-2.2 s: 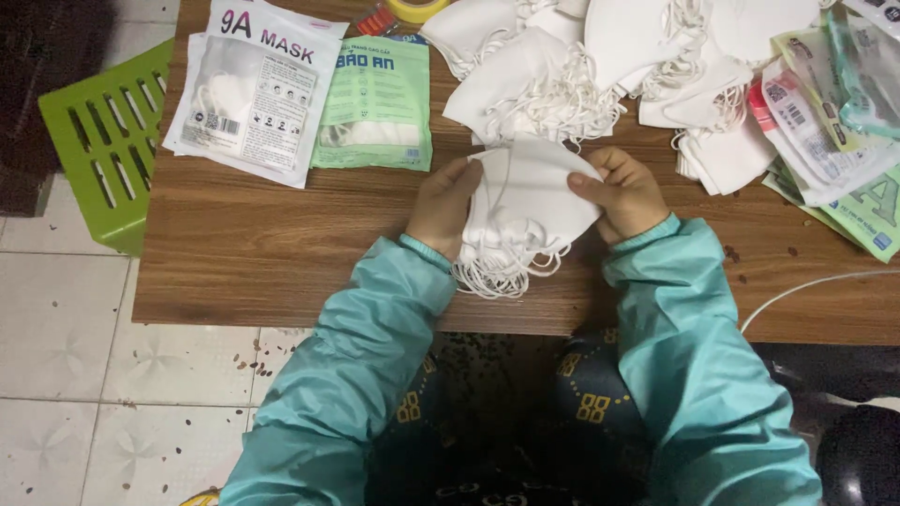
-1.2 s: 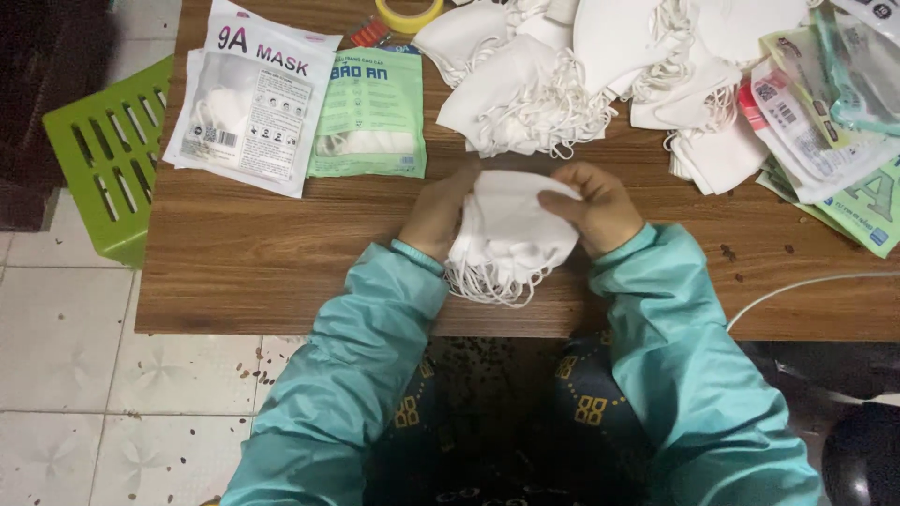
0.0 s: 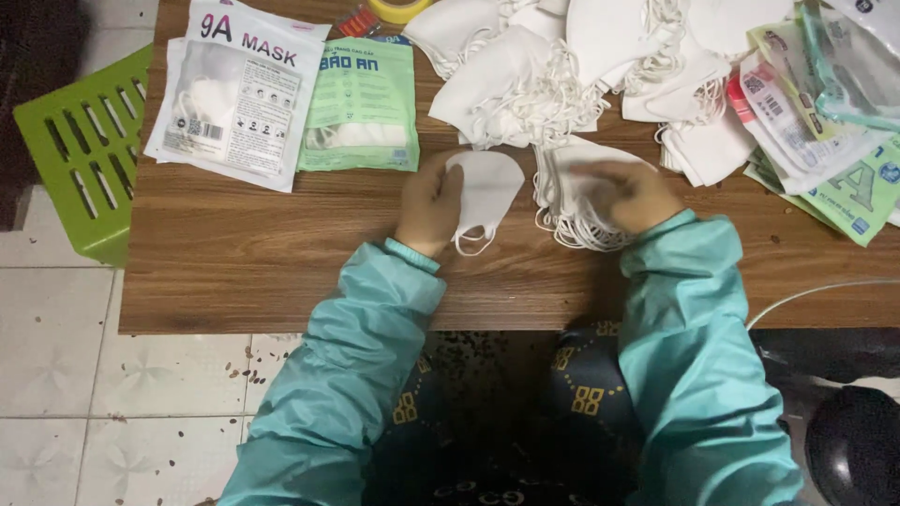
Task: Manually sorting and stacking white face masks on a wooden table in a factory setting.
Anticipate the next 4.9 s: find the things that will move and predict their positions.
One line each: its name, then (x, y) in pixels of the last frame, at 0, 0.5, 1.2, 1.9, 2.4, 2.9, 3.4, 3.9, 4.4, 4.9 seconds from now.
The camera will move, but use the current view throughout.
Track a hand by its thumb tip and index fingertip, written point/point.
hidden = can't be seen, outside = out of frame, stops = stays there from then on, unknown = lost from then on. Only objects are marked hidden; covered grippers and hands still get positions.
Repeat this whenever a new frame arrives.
stack of white face masks: (584, 190) (581, 188) (586, 190) (610, 185) stops
left hand: (456, 168)/(466, 152) (468, 175)/(481, 174) (470, 171)/(480, 167) (478, 171)/(488, 159) (477, 175)/(489, 184) (476, 173)/(488, 169) (474, 174)/(483, 170) (472, 178)/(481, 175) (472, 175)/(479, 170) (470, 172)/(476, 168)
right hand: (589, 199)/(578, 165) (589, 177)/(608, 147) (612, 153)/(614, 136) (664, 219)/(681, 201) (662, 255)/(667, 243) (667, 249)/(673, 235) (541, 360)/(523, 345) (601, 240)/(584, 216) (579, 180)/(592, 146) (580, 176)/(585, 145)

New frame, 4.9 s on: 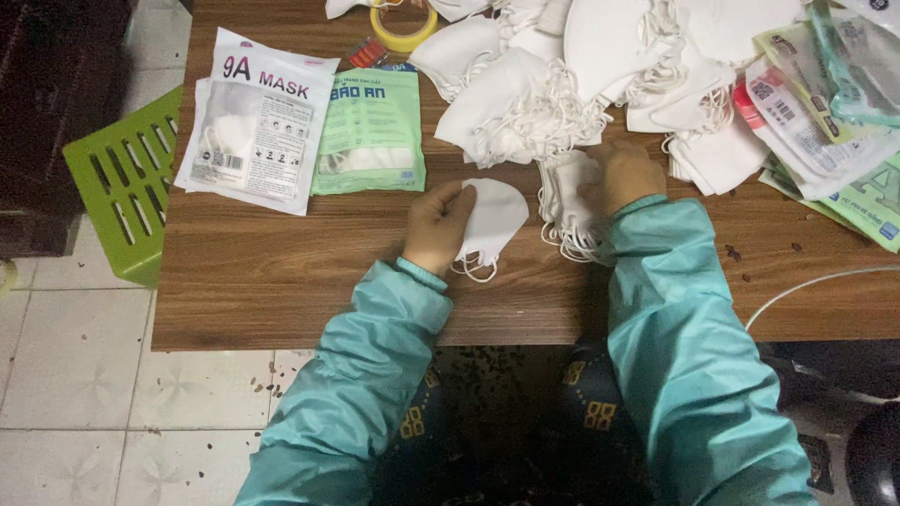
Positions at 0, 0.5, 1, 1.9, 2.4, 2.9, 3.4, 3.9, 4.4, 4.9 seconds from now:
bundle of white face masks: (492, 216) (489, 216) (474, 219) (499, 228) (499, 224) (499, 223) (480, 214) (491, 232) (500, 227) (498, 225)
white folded face mask: hidden hidden (532, 230) (508, 225) hidden hidden hidden hidden hidden hidden
white folded face mask: hidden hidden hidden hidden hidden hidden (549, 208) (513, 229) hidden hidden
right hand: (584, 188)/(588, 157) (593, 188)/(594, 158) (530, 204)/(530, 190) (510, 199)/(514, 193) (573, 190)/(596, 157) (578, 190)/(596, 167) (560, 167)/(565, 155) (516, 191)/(518, 180) (564, 165)/(565, 155) (574, 190)/(593, 159)

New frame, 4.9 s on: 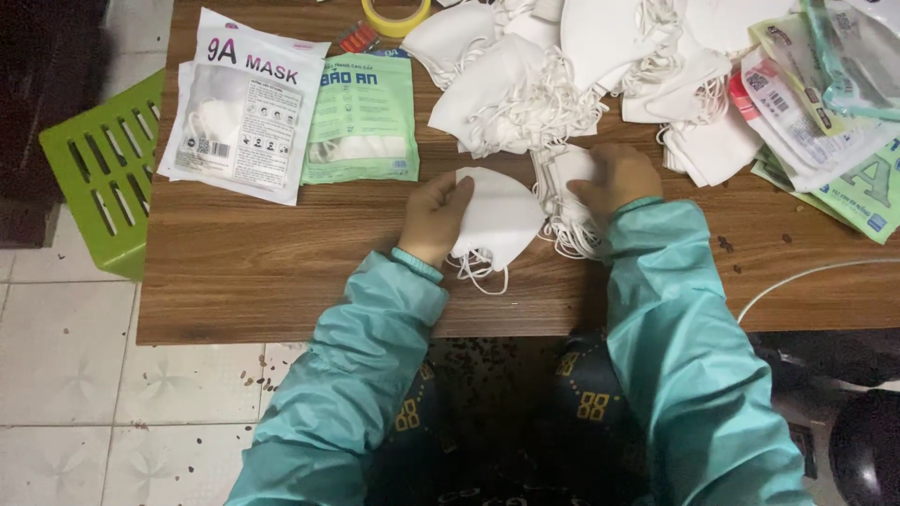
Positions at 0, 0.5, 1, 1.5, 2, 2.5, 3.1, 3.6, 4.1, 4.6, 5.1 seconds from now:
bundle of white face masks: (496, 216) (501, 240) (479, 216) (499, 228) (500, 223) (500, 221) (495, 222) (493, 221) (477, 226) (505, 224) (503, 229)
white folded face mask: hidden hidden (538, 211) (514, 224) (508, 218) hidden hidden hidden hidden hidden hidden
left hand: (469, 177)/(479, 172) (489, 194)/(494, 195) (473, 175)/(484, 178) (482, 180)/(495, 175) (485, 190)/(479, 152) (479, 199)/(490, 183) (478, 196)/(486, 186) (479, 193)/(486, 182) (485, 180)/(488, 179) (483, 192)/(488, 195) (492, 194)/(497, 197)
right hand: (572, 181)/(591, 151) (586, 155)/(591, 145) (530, 168)/(536, 155) (507, 187)/(510, 175) (501, 204)/(507, 176) (558, 168)/(563, 147) (564, 188)/(588, 153) (585, 169)/(592, 156) (532, 175)/(538, 163) (554, 163)/(558, 151) (572, 187)/(591, 159)

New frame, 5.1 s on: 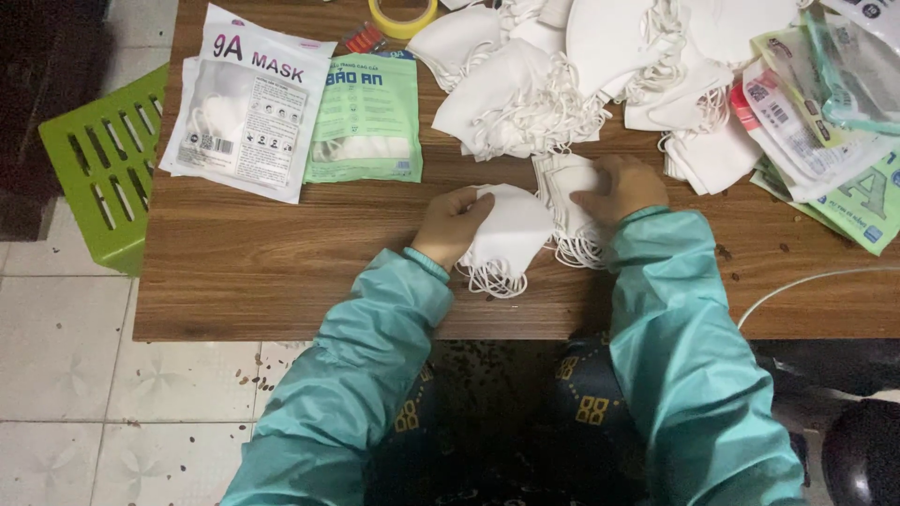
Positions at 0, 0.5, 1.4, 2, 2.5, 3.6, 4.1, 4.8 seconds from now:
bundle of white face masks: (506, 232) (504, 229) (486, 234) (507, 225) (506, 225) (492, 230) (506, 231) (505, 234)
right hand: (575, 191)/(594, 164) (575, 196)/(592, 169) (526, 196)/(531, 186) (559, 170)/(562, 161) (579, 194)/(599, 160) (522, 196)/(526, 183) (514, 194)/(516, 184) (571, 198)/(593, 162)

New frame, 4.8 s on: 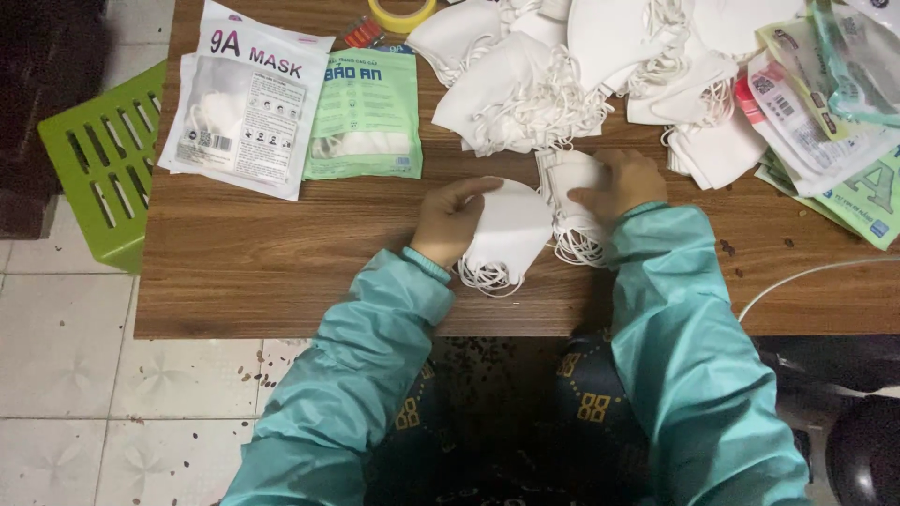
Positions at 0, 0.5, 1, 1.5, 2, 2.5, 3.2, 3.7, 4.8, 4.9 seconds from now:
white folded face mask: hidden hidden hidden hidden (582, 173) (521, 228) (521, 225) hidden hidden hidden
left hand: (480, 199)/(497, 181) (477, 199)/(496, 188) (477, 197)/(496, 189) (476, 197)/(495, 189) (476, 194)/(489, 182) (497, 186)/(505, 185) (479, 176)/(497, 177) (497, 191)/(510, 188) (472, 179)/(485, 175) (478, 181)/(490, 176)
right hand: (573, 193)/(595, 157) (586, 184)/(595, 161) (590, 184)/(600, 164) (591, 184)/(597, 171) (602, 143)/(613, 130) (518, 196)/(521, 175) (526, 192)/(524, 181) (550, 188)/(548, 173) (661, 223)/(665, 214) (664, 232)/(669, 223)

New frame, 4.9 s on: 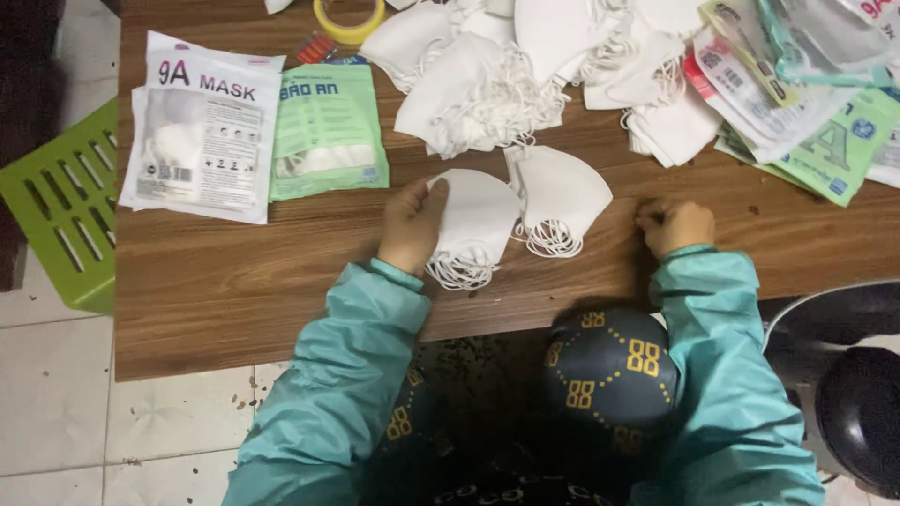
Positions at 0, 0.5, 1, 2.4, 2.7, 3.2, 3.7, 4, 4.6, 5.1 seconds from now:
white folded face mask: hidden hidden hidden hidden hidden hidden hidden hidden (521, 179) (486, 222)
left hand: (445, 182)/(457, 176) (448, 181)/(457, 176) (444, 182)/(457, 180) (443, 191)/(453, 192) (443, 189)/(454, 191) (443, 191)/(453, 192) (443, 193)/(453, 194) (443, 193)/(451, 196) (441, 192)/(452, 192) (451, 184)/(461, 183)
right hand: (636, 215)/(640, 205) (597, 215)/(599, 203) (519, 353)/(494, 360) (555, 154)/(550, 133) (551, 171)/(552, 140) (546, 180)/(549, 160) (544, 181)/(548, 147) (545, 177)/(544, 149) (530, 146)/(537, 129) (485, 195)/(488, 184)

